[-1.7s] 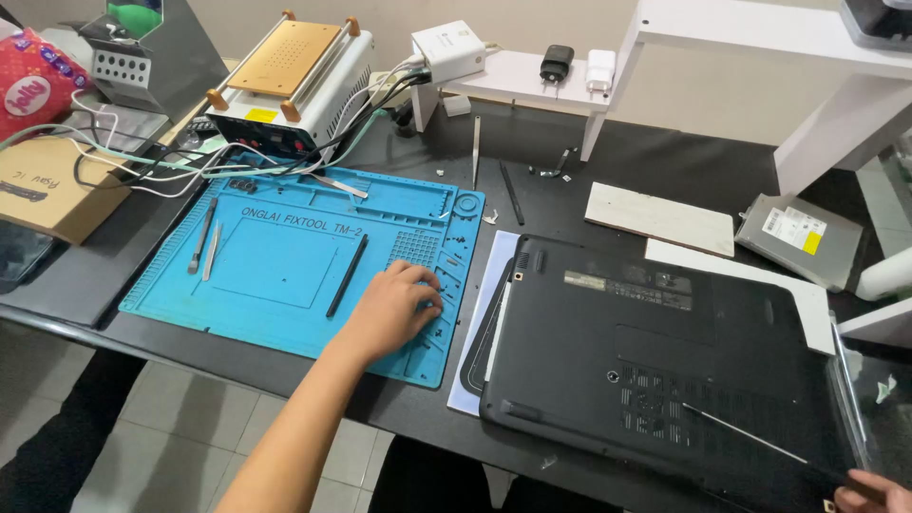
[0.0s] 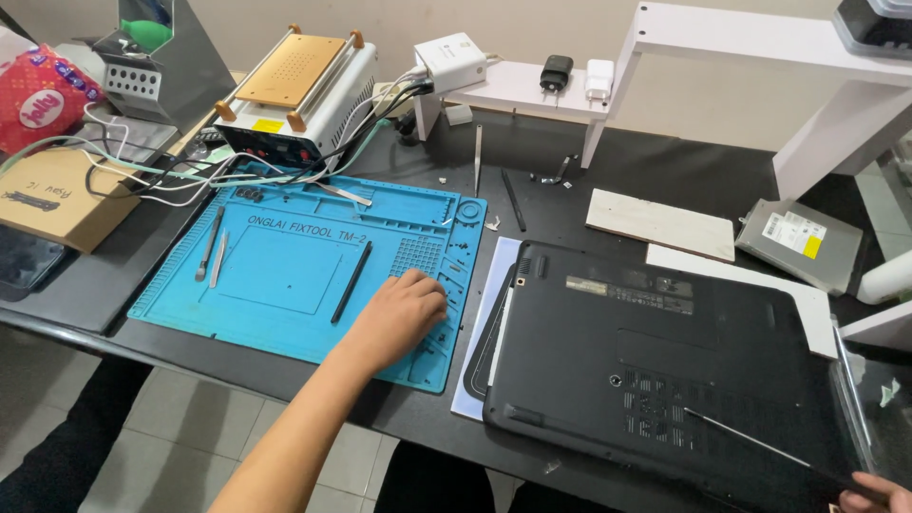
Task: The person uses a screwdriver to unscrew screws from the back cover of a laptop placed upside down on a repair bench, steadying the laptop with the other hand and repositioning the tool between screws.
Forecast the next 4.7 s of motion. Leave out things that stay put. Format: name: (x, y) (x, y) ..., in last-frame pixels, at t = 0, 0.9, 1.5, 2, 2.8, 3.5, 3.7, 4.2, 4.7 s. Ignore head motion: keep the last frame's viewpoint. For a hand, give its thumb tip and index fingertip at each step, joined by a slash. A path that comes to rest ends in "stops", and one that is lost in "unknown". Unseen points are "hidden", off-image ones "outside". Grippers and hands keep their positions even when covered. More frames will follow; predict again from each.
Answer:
long screwdriver with black and blue handle: (801, 463) (799, 462) (805, 465) (808, 462) outside outside outside (651, 363) (579, 194)
left hand: (441, 319)/(439, 314) (424, 322)/(436, 313) (424, 291)/(437, 297) (495, 444)/(486, 442) outside outside outside (554, 397)/(550, 382) (518, 348)/(511, 306)
right hand: outside/(889, 462) (871, 474)/(852, 469) (893, 487)/(864, 480) (886, 481)/(862, 481) (849, 408)/(798, 412) outside outside (702, 327)/(716, 325) (592, 145)/(609, 154)

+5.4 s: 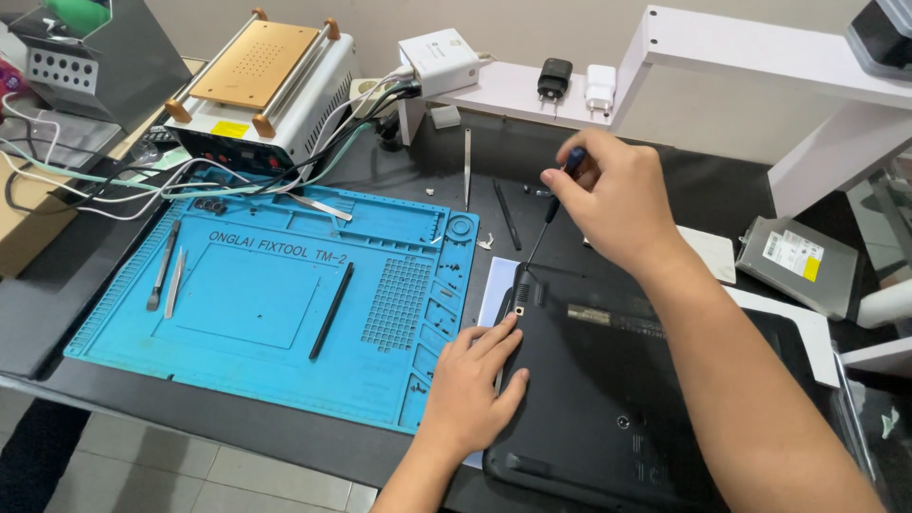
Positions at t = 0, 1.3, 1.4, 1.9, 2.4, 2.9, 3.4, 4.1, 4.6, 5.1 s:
long screwdriver with black and blue handle: (553, 208) (554, 212) (556, 213) (561, 211) (563, 217) (556, 219) (551, 214) (552, 217) (552, 225) (564, 229)
left hand: (523, 376)/(517, 335) (544, 217)/(548, 204) (549, 225)/(554, 204) (583, 219)/(578, 196) (584, 212)/(574, 191) (572, 217)/(557, 203) (561, 210)/(555, 194) (566, 210)/(548, 204) (529, 242)/(534, 207) (413, 359)/(409, 342)
right hand: (548, 172)/(570, 160) (562, 187)/(555, 155) (563, 187)/(557, 173) (569, 184)/(579, 165) (565, 181)/(574, 170) (548, 188)/(569, 179) (550, 182)/(564, 168) (551, 187)/(563, 168) (553, 198)/(558, 174) (559, 195)/(575, 173)

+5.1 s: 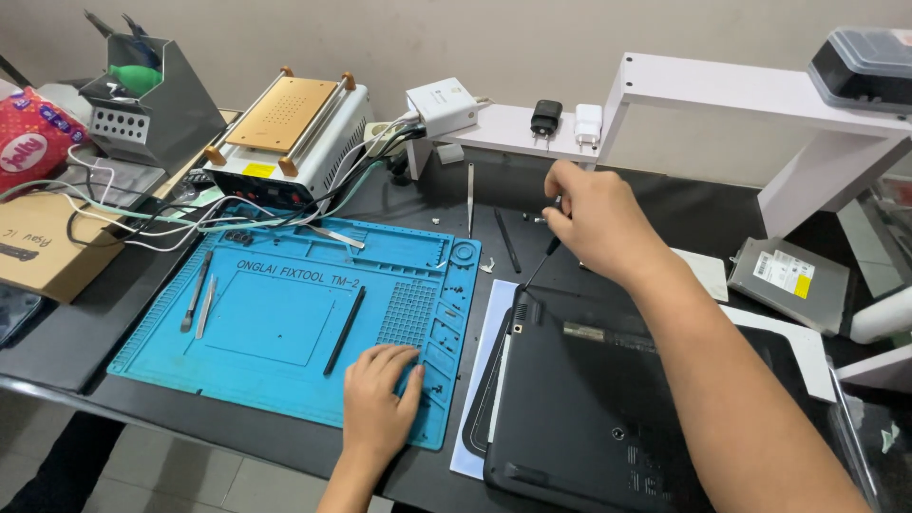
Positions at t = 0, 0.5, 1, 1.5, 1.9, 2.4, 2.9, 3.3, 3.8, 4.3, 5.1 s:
long screwdriver with black and blue handle: (551, 247) (541, 246) (535, 238) (537, 244) (539, 244) (537, 241) (541, 244) (527, 243) (533, 241) (527, 250) (654, 241)
right hand: (546, 216)/(559, 197) (542, 234)/(548, 220) (534, 213)/(533, 200) (528, 225)/(542, 220) (541, 206)/(534, 211) (526, 214)/(531, 204) (543, 218)/(537, 198) (517, 220)/(536, 217) (523, 212)/(544, 221) (521, 227)/(520, 222) (702, 218)/(693, 220)

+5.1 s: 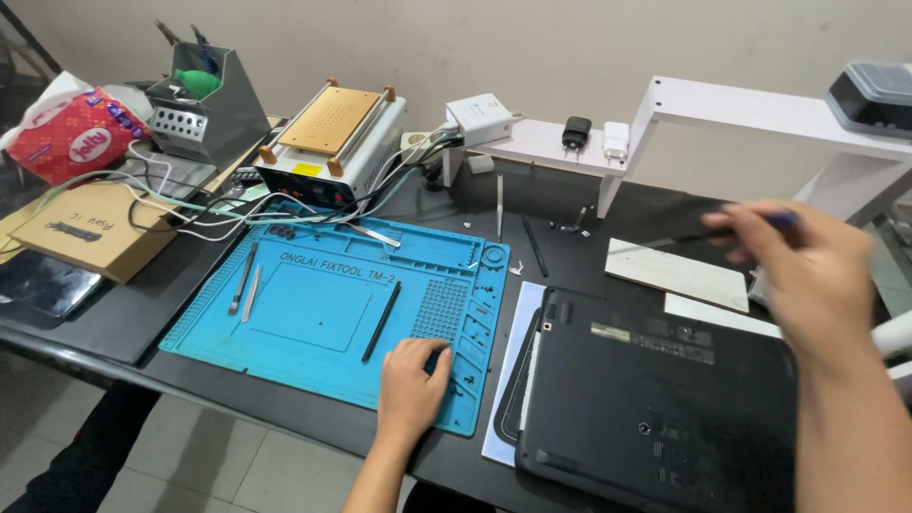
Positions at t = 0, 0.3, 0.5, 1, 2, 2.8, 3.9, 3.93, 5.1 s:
long screwdriver with black and blue handle: (687, 238) (811, 435) (844, 474) (823, 501) (831, 503) (823, 493) stops
left hand: (448, 353)/(445, 347) (451, 348)/(448, 342) (455, 352)/(452, 342) (469, 340)/(466, 334) (449, 334)/(444, 328) (453, 332)/(448, 329) (444, 326)/(440, 304) (443, 324)/(440, 305) (452, 330)/(443, 321)
right hand: (735, 216)/(725, 220) (906, 472)/(889, 469) outside/(910, 490) outside/(908, 512) outside/(910, 502) outside/(909, 492) stops

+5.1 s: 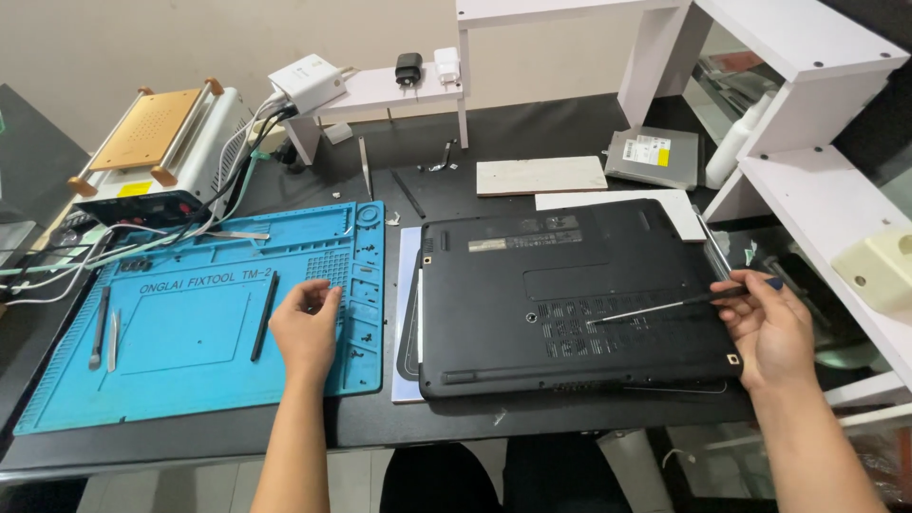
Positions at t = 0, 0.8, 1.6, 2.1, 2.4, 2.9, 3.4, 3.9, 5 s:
long screwdriver with black and blue handle: (688, 301) (686, 301) (671, 299) (690, 319) (643, 391) (633, 380) (636, 379) (632, 374) (575, 363)
left hand: (339, 290)/(329, 285) (340, 292)/(334, 285) (343, 292)/(336, 284) (503, 374)/(501, 350) (519, 378)/(513, 359) (517, 376)/(512, 359) (518, 378)/(513, 362) stops
right hand: (754, 278)/(738, 276) (753, 278)/(737, 276) (740, 278)/(724, 279) (759, 308)/(746, 307) (714, 384)/(712, 377) (698, 367)/(694, 369) (701, 366)/(696, 364) (697, 360)/(693, 355) (591, 353)/(603, 300)

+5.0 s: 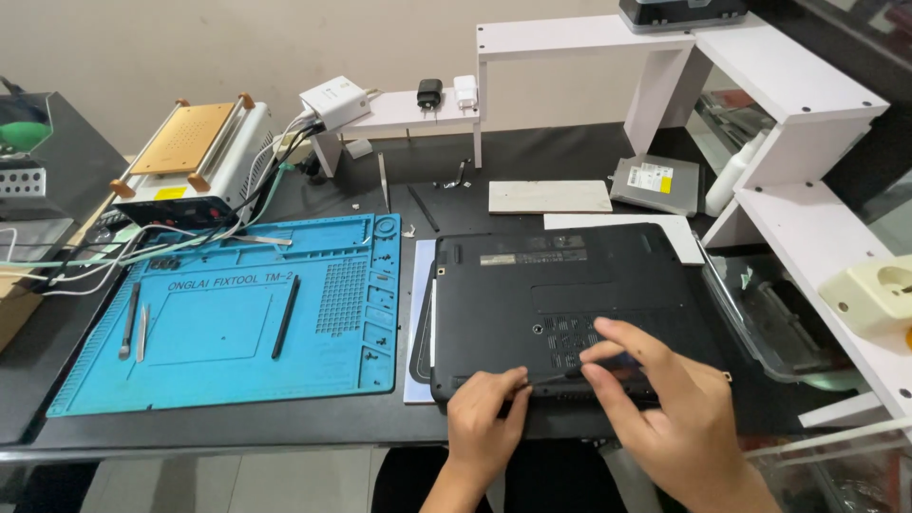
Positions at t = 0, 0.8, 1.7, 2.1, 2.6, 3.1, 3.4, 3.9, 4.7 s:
long screwdriver with black and blue handle: (577, 373) (564, 274) (557, 274) (559, 277) (563, 267) (556, 270) (560, 282) (554, 284) (546, 274)
left hand: (527, 388)/(523, 373) (541, 326)/(546, 304) (547, 324)/(542, 322) (554, 324)/(549, 298) (562, 282)/(567, 271) (560, 281)/(560, 265) (581, 292)/(562, 270) (571, 284)/(559, 265) (548, 286)/(551, 271)
right hand: (592, 365)/(605, 315) (555, 259)/(563, 219) (546, 261)/(554, 222) (546, 265)/(559, 224) (582, 246)/(567, 212) (563, 253)/(559, 225) (557, 251)/(585, 248) (546, 253)/(555, 235) (544, 251)/(549, 236)

